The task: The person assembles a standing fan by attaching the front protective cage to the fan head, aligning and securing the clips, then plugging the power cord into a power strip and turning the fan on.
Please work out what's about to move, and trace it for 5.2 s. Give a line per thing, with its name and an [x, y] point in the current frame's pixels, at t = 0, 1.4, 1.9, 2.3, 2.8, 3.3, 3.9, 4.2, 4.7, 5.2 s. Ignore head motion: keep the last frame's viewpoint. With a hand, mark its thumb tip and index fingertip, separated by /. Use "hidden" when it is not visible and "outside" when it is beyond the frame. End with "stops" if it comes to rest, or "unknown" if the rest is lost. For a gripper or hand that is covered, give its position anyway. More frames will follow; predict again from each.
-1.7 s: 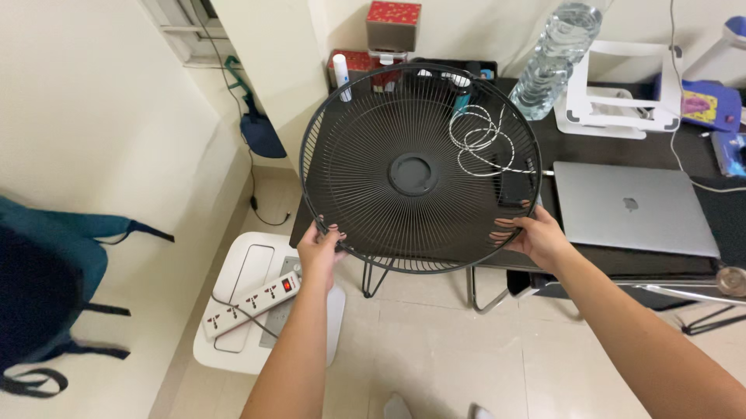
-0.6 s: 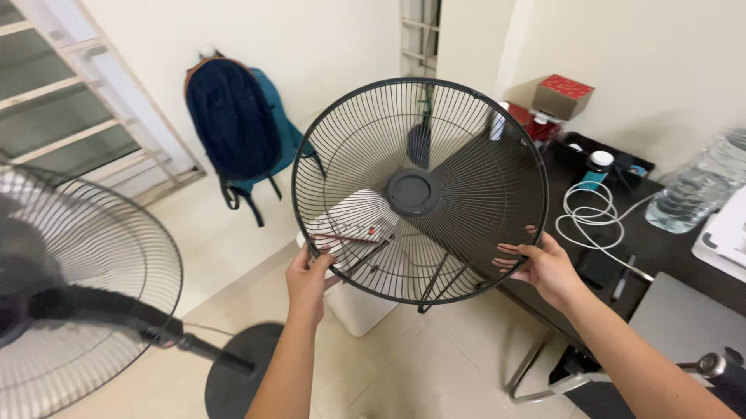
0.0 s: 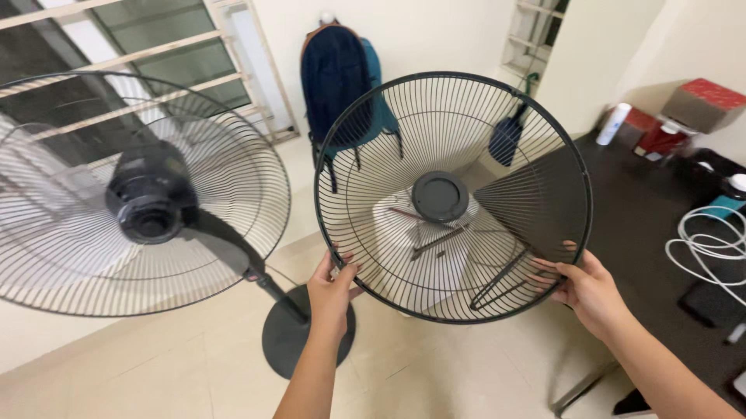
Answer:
black wire front fan cage: [445, 197] [359, 308] [347, 326] [334, 335] [220, 377] [186, 377] [171, 359] [162, 332] [179, 307] [170, 295]
left hand: [353, 265]/[343, 245] [230, 363]/[172, 313] [215, 381]/[171, 372] [172, 357]/[128, 394] [82, 325]/[82, 374] outside/[13, 372] outside outside outside outside
right hand: [561, 263]/[553, 245] [548, 317]/[532, 326] [527, 291]/[515, 300] [484, 262]/[474, 284] [394, 222]/[415, 233] [299, 235]/[328, 249] [310, 204]/[329, 233] [323, 182]/[334, 213] [333, 166]/[333, 195] [312, 152]/[331, 188]

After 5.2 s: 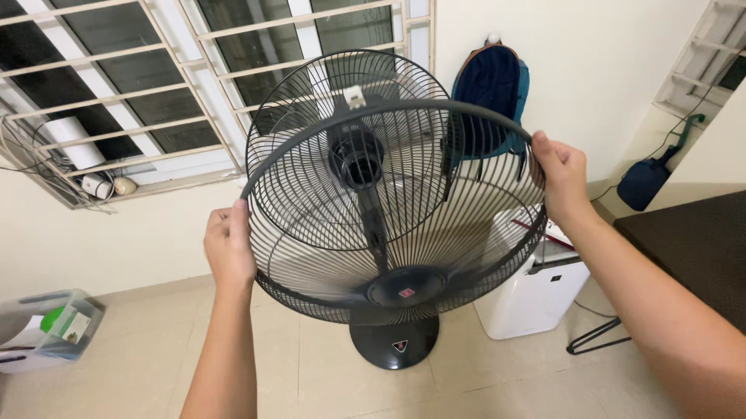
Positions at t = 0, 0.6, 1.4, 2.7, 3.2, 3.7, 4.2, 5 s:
black wire front fan cage: [399, 223] [385, 205] [393, 196] [392, 221] [393, 226] [392, 234] [388, 230] [393, 226]
left hand: [238, 205]/[250, 228] [229, 184]/[251, 201] [222, 191]/[251, 199] [224, 233]/[252, 249] [224, 236]/[263, 240] [224, 250]/[262, 255] [217, 255]/[239, 262] [274, 220]/[268, 239]
right hand: [541, 133]/[542, 169] [519, 111]/[519, 152] [534, 121]/[490, 141] [536, 167]/[493, 164] [545, 167]/[495, 161] [536, 172]/[483, 166] [528, 172]/[500, 177] [439, 170]/[444, 156]

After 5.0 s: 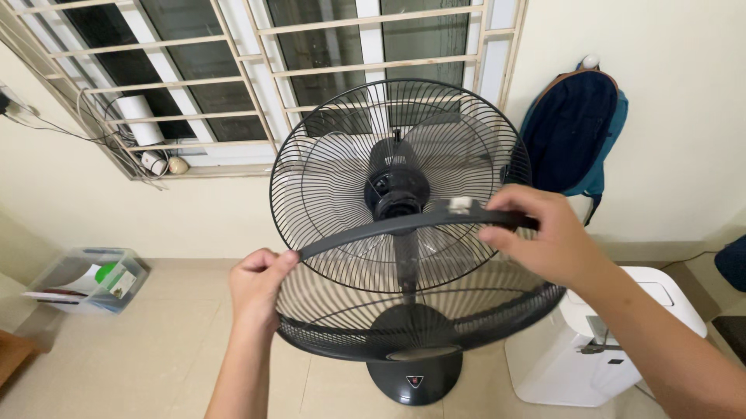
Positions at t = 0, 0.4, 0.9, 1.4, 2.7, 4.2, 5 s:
black wire front fan cage: [418, 291] [430, 283] [418, 282] [409, 300] [398, 290] [401, 278] [400, 282]
left hand: [291, 254]/[282, 273] [309, 248]/[304, 243] [291, 234]/[293, 244] [365, 223]/[351, 236] [363, 215]/[359, 211] [293, 232]/[295, 244] [284, 248]/[287, 247]
right hand: [485, 239]/[495, 222] [509, 203]/[533, 213] [552, 193]/[561, 223] [439, 239]/[458, 224] [420, 219]/[433, 203] [486, 201]/[493, 206] [514, 211]/[519, 222]

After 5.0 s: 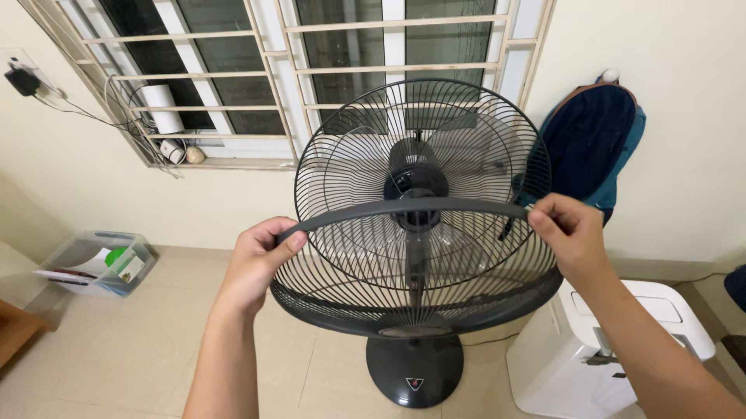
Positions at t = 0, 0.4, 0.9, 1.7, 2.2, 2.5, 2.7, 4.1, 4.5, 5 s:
black wire front fan cage: [415, 276] [397, 291] [415, 275] [414, 271] [410, 283] [410, 288] [409, 294] [393, 324] [405, 336] [412, 287]
left hand: [303, 236]/[306, 235] [347, 232]/[341, 232] [341, 210]/[330, 201] [281, 222]/[286, 234] [269, 228]/[269, 265] [316, 219]/[298, 261] [330, 225]/[303, 266] [242, 244]/[246, 277] [391, 243]/[367, 277] [332, 205]/[323, 247]
right hand: [532, 213]/[535, 224] [469, 240]/[480, 239] [500, 210]/[510, 218] [522, 214]/[526, 226] [510, 239]/[526, 245] [472, 245]/[481, 239] [464, 259]/[481, 258] [484, 301]/[501, 309] [440, 301]/[473, 303] [509, 256]/[522, 253]

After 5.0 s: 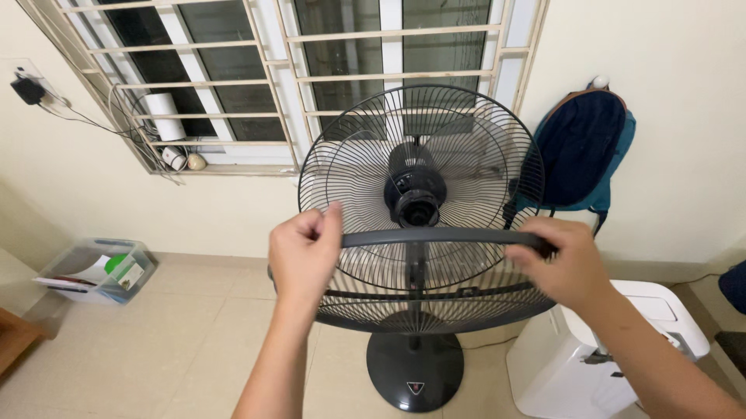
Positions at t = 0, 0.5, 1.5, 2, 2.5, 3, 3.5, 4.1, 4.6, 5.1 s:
black wire front fan cage: [413, 286] [431, 353] [451, 362] [435, 353] [384, 298] [397, 271] [395, 279] [394, 341] [408, 350] [395, 338]
left hand: [335, 206]/[326, 248] [272, 233]/[261, 264] [245, 268]/[283, 274] [276, 280]/[309, 288] [292, 288]/[322, 282] [314, 287]/[342, 272] [315, 298]/[344, 276] [343, 326]/[360, 313] [356, 327]/[374, 323] [345, 309]/[367, 301]
right hand: [507, 257]/[520, 254] [527, 302]/[520, 329] [656, 279]/[628, 291] [654, 333]/[644, 305] [542, 273]/[567, 229] [526, 224]/[558, 240] [478, 242]/[509, 245] [451, 337]/[494, 319] [445, 375]/[494, 351] [438, 339]/[484, 328]

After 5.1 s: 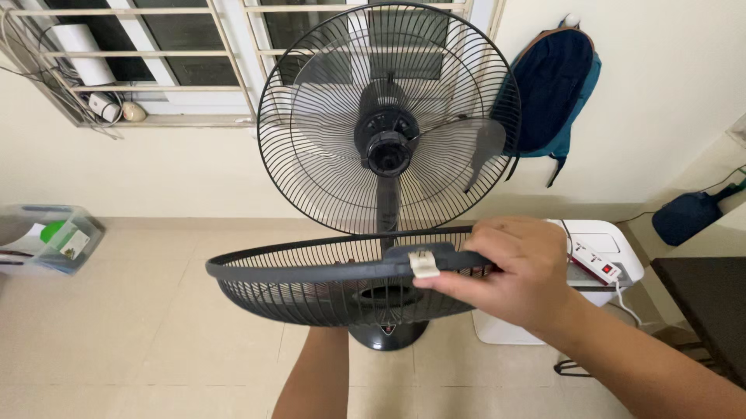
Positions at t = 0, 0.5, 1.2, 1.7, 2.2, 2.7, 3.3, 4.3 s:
black wire front fan cage: [373, 283] [370, 286] [382, 279] [385, 287] [386, 291] [384, 269] [404, 222] [402, 255]
left hand: [319, 259]/[340, 251] [320, 261]/[344, 254] [323, 253]/[354, 239] [330, 262]/[364, 251] [337, 274]/[373, 269] [329, 250]/[373, 234] [314, 248]/[361, 223] [312, 256]/[362, 223]
right hand: [424, 279]/[472, 264] [417, 288]/[463, 272] [433, 278]/[484, 268] [422, 303]/[471, 294] [410, 337]/[467, 327] [415, 277]/[472, 269] [426, 186]/[483, 195] [407, 240]/[465, 233]

